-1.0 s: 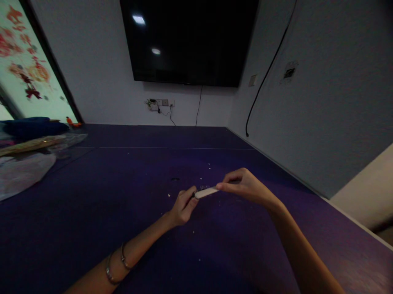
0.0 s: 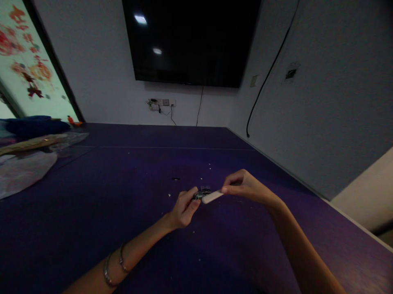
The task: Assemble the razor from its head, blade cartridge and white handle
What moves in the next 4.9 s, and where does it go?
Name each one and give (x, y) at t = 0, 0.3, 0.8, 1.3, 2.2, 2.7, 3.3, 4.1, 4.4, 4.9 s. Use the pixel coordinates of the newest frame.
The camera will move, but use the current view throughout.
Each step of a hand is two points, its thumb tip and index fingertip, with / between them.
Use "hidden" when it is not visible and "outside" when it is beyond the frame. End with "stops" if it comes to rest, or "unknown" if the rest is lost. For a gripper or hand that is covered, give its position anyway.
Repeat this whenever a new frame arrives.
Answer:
silver and black razor handle: (194, 198) (192, 193) (200, 198) (197, 194) (195, 191) (194, 190) (186, 179) (179, 170) stops
long white handle: hidden (218, 183) (214, 177) (216, 178) (209, 178) (208, 179) (214, 170) (198, 207) (198, 207) (197, 210)
left hand: (201, 201)/(197, 208) (197, 195)/(195, 203) (201, 189)/(198, 204) (198, 187)/(196, 201) (198, 187)/(199, 193) (197, 187)/(198, 193) (193, 174)/(192, 182) (185, 167)/(185, 174) stops
right hand: (220, 187)/(226, 194) (219, 180)/(225, 189) (215, 175)/(222, 184) (217, 175)/(224, 184) (213, 177)/(215, 183) (213, 177)/(214, 182) (216, 173)/(214, 172) (200, 201)/(202, 204) (199, 201)/(202, 204) (204, 191)/(206, 195)

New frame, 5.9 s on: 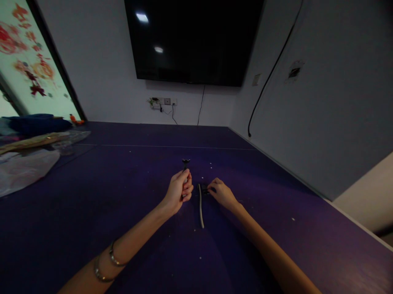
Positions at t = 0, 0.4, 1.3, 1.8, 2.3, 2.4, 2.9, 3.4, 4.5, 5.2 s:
silver and black razor handle: (185, 171) (185, 173) (202, 189) (201, 189) (201, 190) (201, 190) (202, 190) (203, 190) (195, 185) (190, 197)
black razor blade cartridge: (206, 189) (207, 179) (206, 172) (202, 175) (202, 175) (202, 176) (203, 176) (204, 175) (192, 168) (192, 186)
left hand: (191, 170)/(190, 177) (193, 171)/(191, 179) (206, 193)/(207, 190) (204, 192)/(205, 191) (205, 192)/(205, 191) (206, 192)/(205, 191) (208, 192)/(206, 192) (209, 191)/(207, 190) (200, 181)/(193, 181) (165, 156)/(167, 165)
right hand: (210, 189)/(208, 189) (211, 180)/(207, 180) (211, 175)/(211, 173) (210, 177)/(208, 175) (210, 177)/(209, 176) (210, 177)/(210, 175) (213, 177)/(216, 180) (213, 176)/(217, 179) (194, 195)/(197, 197) (190, 198)/(193, 205)

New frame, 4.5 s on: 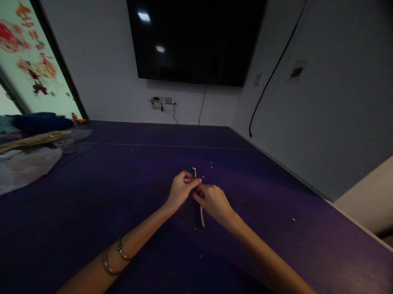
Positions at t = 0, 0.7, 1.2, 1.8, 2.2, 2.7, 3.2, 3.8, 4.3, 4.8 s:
silver and black razor handle: (196, 184) (189, 197) (186, 199) (192, 199) stops
black razor blade cartridge: (177, 177) (177, 177) (177, 177) (177, 177) (177, 177) (177, 176) (203, 177) (207, 179) (210, 186) (209, 187)
black razor blade cartridge: (193, 167) (192, 185) (192, 185) (191, 185) (191, 185) (191, 185) hidden hidden hidden hidden
left hand: (201, 180)/(193, 180) (166, 155)/(168, 163) (166, 156)/(168, 164) (172, 177)/(173, 173) (174, 177)/(177, 176) (175, 177)/(176, 177) (200, 182)/(202, 180) (205, 184)/(206, 182) (205, 194)/(210, 182) (205, 194)/(209, 181)
right hand: (195, 193)/(198, 196) (191, 197)/(193, 204) (190, 200)/(192, 207) (213, 182)/(217, 191) (215, 182)/(217, 190) (216, 181)/(217, 188) (209, 183)/(205, 179) (212, 182)/(210, 180) (213, 188)/(211, 187) (212, 189)/(209, 188)

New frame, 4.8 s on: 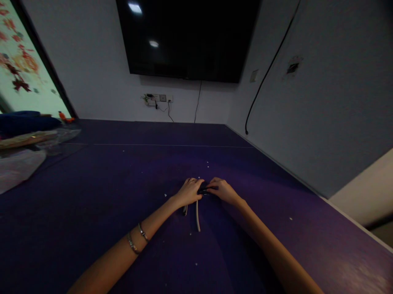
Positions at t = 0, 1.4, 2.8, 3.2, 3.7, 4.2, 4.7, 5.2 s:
left hand: (201, 195)/(205, 182) (201, 195)/(205, 182) (201, 195)/(205, 183) (201, 196)/(205, 183) (201, 196)/(205, 183) (202, 193)/(204, 181) (200, 191)/(201, 192) (200, 190)/(201, 192)

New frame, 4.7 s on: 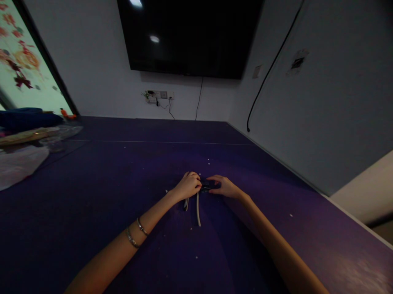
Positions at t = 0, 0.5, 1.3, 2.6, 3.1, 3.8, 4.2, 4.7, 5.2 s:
silver and black razor handle: (187, 202) (187, 202) (187, 202) (187, 196) (187, 195) (198, 186) (242, 181) (261, 191) (262, 194)
black razor blade cartridge: hidden hidden hidden (187, 182) (187, 180) (197, 167) (234, 163) (250, 178) (251, 180)
left hand: (200, 187)/(202, 188) (200, 187)/(202, 189) (197, 177)/(199, 178) (189, 200)/(182, 202) (189, 199)/(184, 203) (199, 190)/(194, 191) (198, 201)/(194, 203) (200, 201)/(195, 202) (200, 196)/(196, 199)
right hand: (210, 192)/(206, 180) (210, 191)/(208, 187) (208, 193)/(205, 178) (215, 179)/(211, 176) (216, 178)/(212, 176) (196, 182)/(197, 179) (236, 175)/(233, 176) (256, 187)/(254, 187) (252, 186)/(249, 186)

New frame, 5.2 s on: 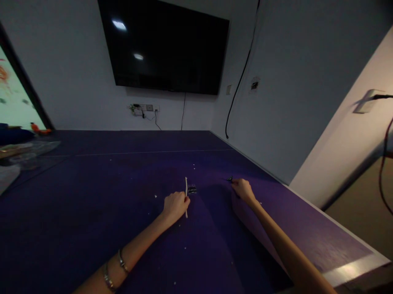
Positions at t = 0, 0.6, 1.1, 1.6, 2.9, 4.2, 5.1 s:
long white handle: (186, 197) (209, 193) (248, 188) (243, 189) stops
clear blade cartridge tray: (192, 189) (192, 189) (192, 189) (191, 188) (215, 193) (248, 187) hidden
left hand: (187, 197)/(184, 201) (209, 198)/(203, 199) (190, 194)/(189, 180) (189, 193)/(190, 181) (213, 200)/(214, 184) (191, 195)/(193, 184) (148, 192)/(147, 181)
right hand: (231, 185)/(229, 185) (207, 184)/(206, 183) (244, 182)/(245, 187) (238, 184)/(240, 188) (219, 203)/(210, 189) (254, 190)/(246, 184) (221, 181)/(216, 176)

